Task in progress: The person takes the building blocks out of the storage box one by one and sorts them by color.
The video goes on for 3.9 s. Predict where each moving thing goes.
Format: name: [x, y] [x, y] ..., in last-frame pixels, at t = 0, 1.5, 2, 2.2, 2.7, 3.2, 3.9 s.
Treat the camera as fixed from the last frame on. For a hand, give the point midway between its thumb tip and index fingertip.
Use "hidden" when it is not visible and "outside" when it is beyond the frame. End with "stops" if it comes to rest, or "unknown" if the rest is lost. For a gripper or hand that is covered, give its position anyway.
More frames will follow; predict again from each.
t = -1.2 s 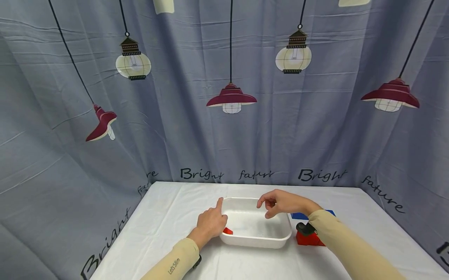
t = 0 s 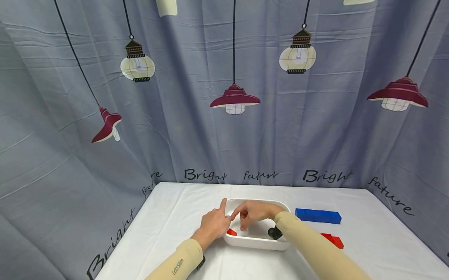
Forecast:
small red building block: [232, 233] [233, 232] [245, 224] [251, 221] [265, 213] [289, 209] [323, 218]
right hand: [242, 226] [242, 233] [255, 224] [260, 221] [273, 213] [296, 210] [331, 220]

